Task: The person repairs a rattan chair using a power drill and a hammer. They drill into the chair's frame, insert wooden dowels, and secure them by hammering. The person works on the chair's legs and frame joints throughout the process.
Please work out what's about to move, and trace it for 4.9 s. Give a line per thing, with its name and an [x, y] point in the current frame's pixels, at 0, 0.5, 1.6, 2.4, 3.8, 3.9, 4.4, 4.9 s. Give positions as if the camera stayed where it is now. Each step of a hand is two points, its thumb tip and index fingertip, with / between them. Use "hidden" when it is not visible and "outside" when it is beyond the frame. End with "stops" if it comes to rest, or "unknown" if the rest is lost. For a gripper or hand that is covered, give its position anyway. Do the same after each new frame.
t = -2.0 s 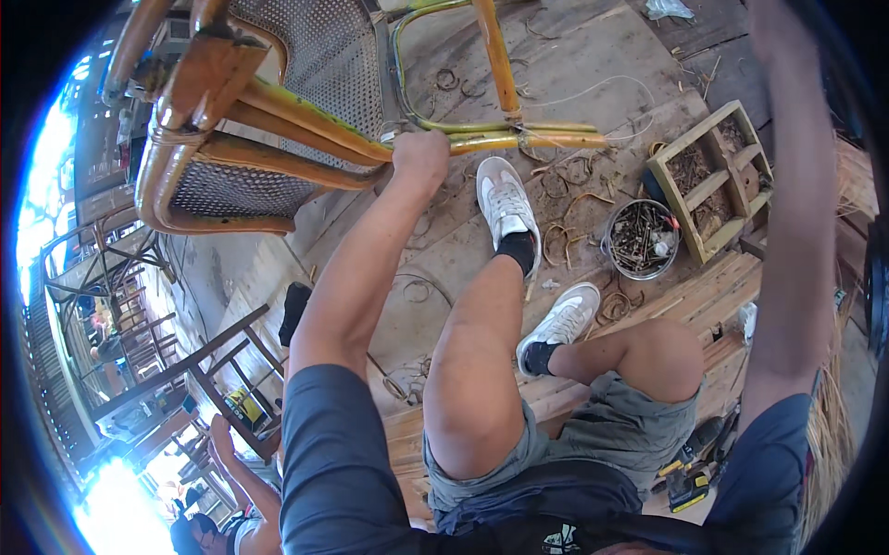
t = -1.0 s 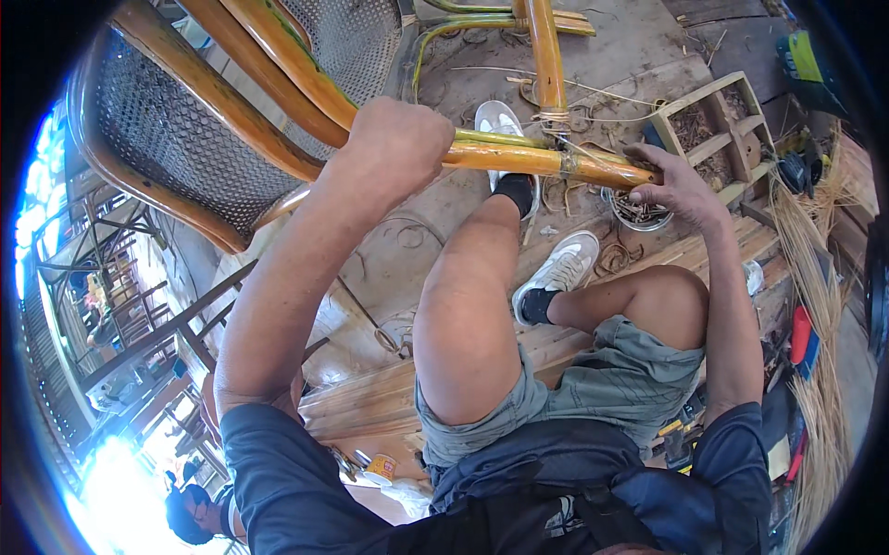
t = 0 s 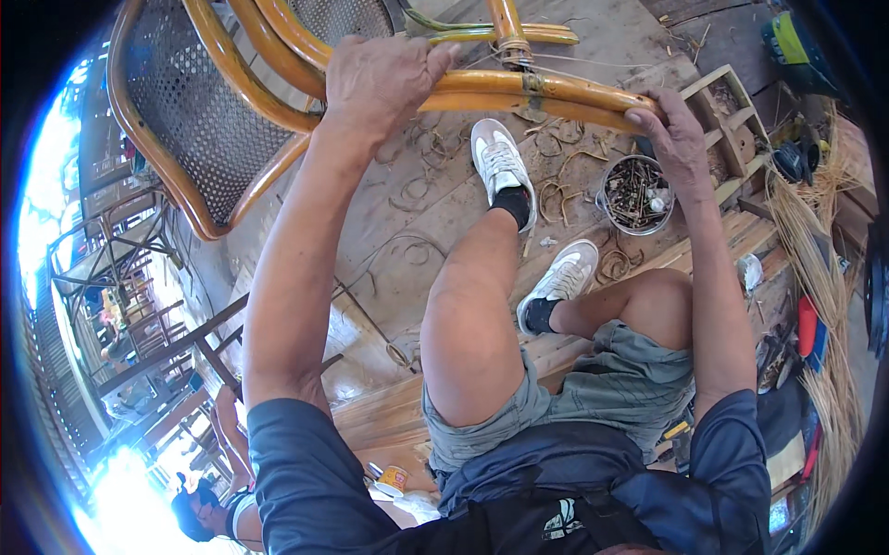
rattan chair: [278, 62] [280, 53] [338, 159] [340, 161] [344, 164] [337, 149] [323, 84] [337, 24]
left hand: [453, 58]/[413, 68] [449, 45]/[418, 53] [566, 35]/[557, 56] [583, 49]/[572, 64] [584, 58]/[576, 69] [580, 54]/[572, 67] [560, 46]/[533, 65] [536, 26]/[521, 45]
right hand: [630, 112]/[640, 94] [631, 97]/[643, 81] [698, 197]/[704, 172] [715, 212]/[708, 188] [716, 196]/[710, 172] [713, 193]/[708, 170] [752, 348]/[751, 333] [725, 425]/[731, 418]

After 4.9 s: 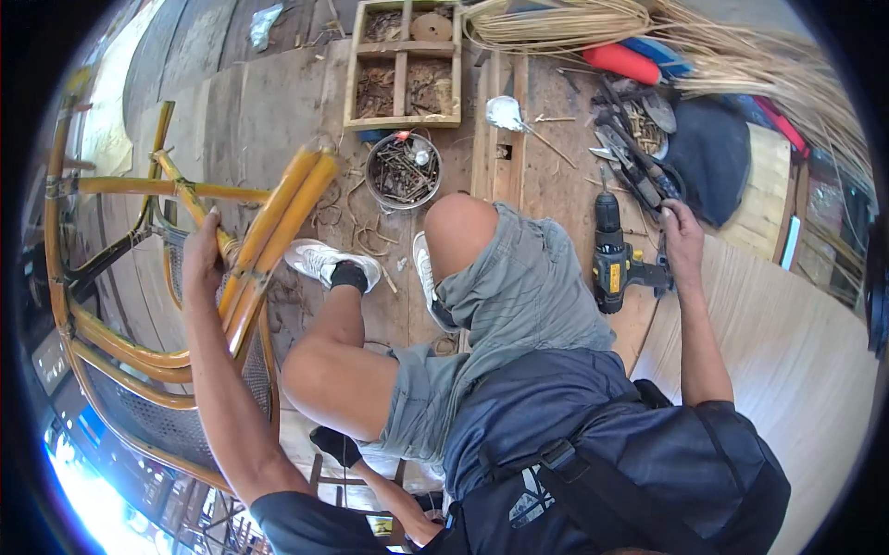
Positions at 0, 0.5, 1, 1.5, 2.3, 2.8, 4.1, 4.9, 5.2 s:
rattan chair: [160, 326] [152, 331] [160, 345] stops
grey and yellow cordless drill: [613, 264] [613, 264] [610, 250] [596, 352] [441, 409] [485, 350] [306, 366] [294, 366] [291, 369]
left hand: [212, 211]/[223, 224] [184, 198]/[193, 217] [241, 345]/[236, 328] [488, 295]/[573, 283] [338, 385]/[406, 351] [392, 386]/[439, 288] [238, 347]/[298, 306] [222, 340]/[279, 287] [226, 349]/[272, 281]
right hand: [665, 215]/[666, 203] [634, 283]/[641, 233] [634, 270]/[635, 226] [591, 358]/[608, 311] [501, 402]/[457, 351] [494, 351]/[488, 316] [363, 353]/[329, 311] [353, 360]/[324, 316] [349, 363]/[333, 318]

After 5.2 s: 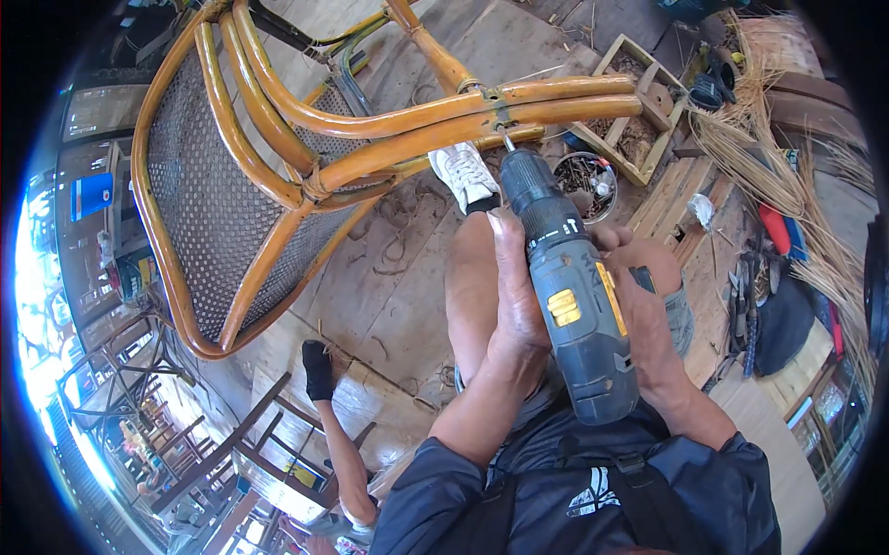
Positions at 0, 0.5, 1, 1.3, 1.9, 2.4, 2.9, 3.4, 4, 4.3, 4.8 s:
grey and yellow cordless drill: [572, 291] [580, 288] [582, 287] [585, 292] [641, 366] [662, 364] [681, 345] [676, 326] [646, 138] [628, 97] [625, 103]
left hand: [490, 217]/[587, 202] [489, 219]/[597, 220] [491, 221]/[594, 211] [482, 231]/[595, 216] [551, 296]/[640, 261] [484, 133]/[525, 154] [488, 122]/[504, 151] [488, 122]/[502, 152] [497, 115]/[497, 136] [510, 116]/[513, 133] [564, 185]/[567, 200]
right hand: [580, 320]/[595, 272] [578, 329]/[589, 274] [576, 328]/[590, 281] [579, 331]/[590, 286] [618, 362]/[628, 324] [631, 382]/[639, 344] [651, 365]/[651, 344] [636, 359]/[651, 330] [611, 168]/[605, 159] [606, 122]/[596, 110] [599, 144]/[591, 133]

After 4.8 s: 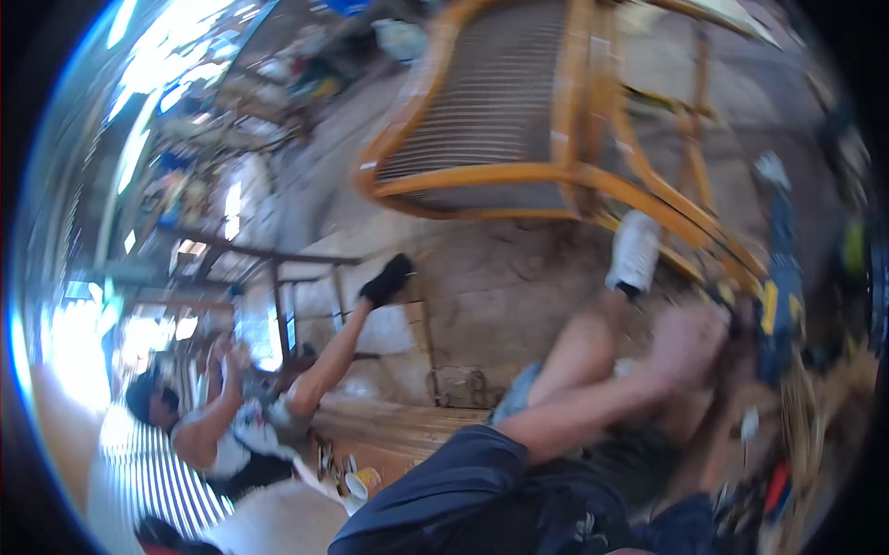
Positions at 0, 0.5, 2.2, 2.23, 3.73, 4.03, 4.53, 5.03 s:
rattan chair: [583, 125] [583, 125] [583, 125] [583, 125] [578, 128] [587, 113] [579, 127] [608, 160]
grey and yellow cordless drill: [778, 305] outside [665, 524] [666, 524] [690, 519] stops
left hand: [719, 318]/[711, 329] [717, 434]/[719, 429] [724, 365]/[726, 367] [717, 336]/[720, 340] [715, 163]/[702, 144] [715, 144]/[702, 130] [714, 165]/[695, 153] [705, 218]/[698, 206]
right hand: [742, 319]/[742, 309] outside/[736, 547] [652, 541]/[681, 532] [658, 539]/[685, 531] [688, 432]/[704, 423] [686, 433]/[704, 424] [728, 396]/[738, 384] [777, 323]/[777, 308]

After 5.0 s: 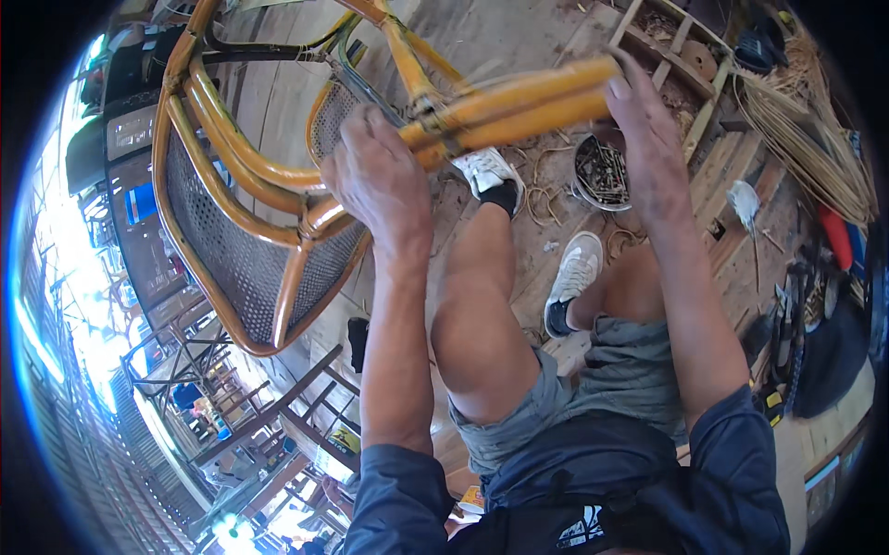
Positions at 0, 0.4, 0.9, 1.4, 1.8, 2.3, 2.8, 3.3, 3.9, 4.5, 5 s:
rattan chair: [285, 187] [286, 219] [291, 240] [289, 246] [297, 251] [294, 250] [291, 250] [293, 249] [273, 210] [246, 117] [279, 163]
grey and yellow cordless drill: [761, 364] [761, 364] [761, 364] [761, 364] [761, 364] [761, 364] [761, 364] [761, 364] [761, 364] [761, 364] [728, 382]
left hand: [383, 115]/[373, 111] [459, 226]/[451, 200] [473, 238]/[457, 215] [438, 41]/[441, 58] [452, 62]/[450, 72] [454, 71]/[456, 81] [451, 71]/[455, 81] [451, 71]/[453, 80] [422, 46]/[422, 52] [374, 44]/[381, 37] [405, 54]/[394, 36]
right hand: [616, 87]/[613, 63] [664, 192]/[657, 159] [673, 210]/[667, 179] [670, 190]/[661, 165] [649, 199]/[668, 167] [648, 192]/[666, 161] [647, 193]/[664, 162] [645, 193]/[663, 163] [678, 229]/[696, 185] [732, 406]/[747, 391] [732, 401]/[757, 372]

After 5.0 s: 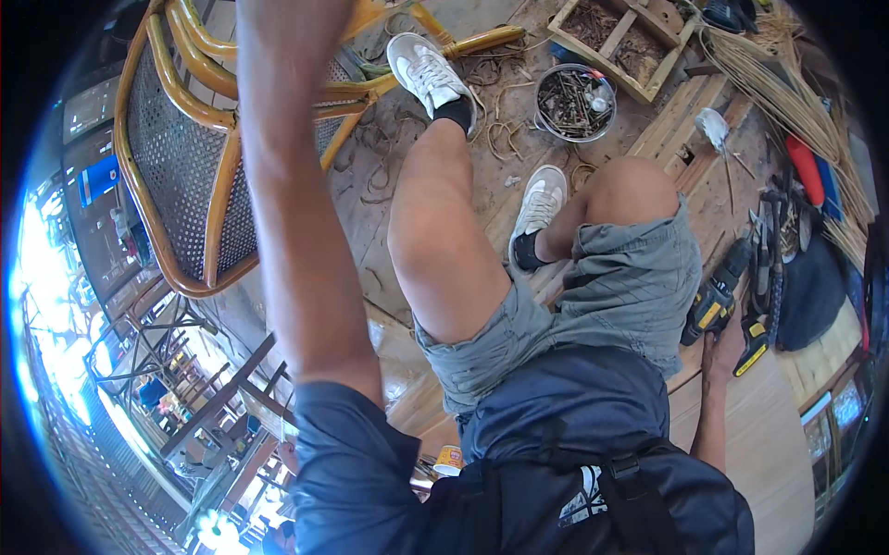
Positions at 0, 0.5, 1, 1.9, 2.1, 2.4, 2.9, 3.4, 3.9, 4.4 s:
grey and yellow cordless drill: [714, 302] [718, 333] [718, 334] [716, 338] [725, 362] [738, 424] [535, 157] [497, 111] [488, 73] [478, 55]
left hand: outside [664, 548]/outside outside/[675, 539] outside [598, 505]/[670, 439] [656, 336]/[673, 294] [399, 94]/[571, 93] [381, 52]/[517, 57] [387, 35]/[490, 33] [406, 30]/[482, 32]
right hand: [713, 333]/[735, 303] [713, 320]/[736, 290] [707, 309]/[736, 282] [713, 315]/[738, 282] [714, 329]/[745, 303] [709, 349]/[741, 325] [580, 186]/[566, 104] [532, 145]/[517, 69] [514, 125]/[512, 79] [525, 117]/[512, 90]

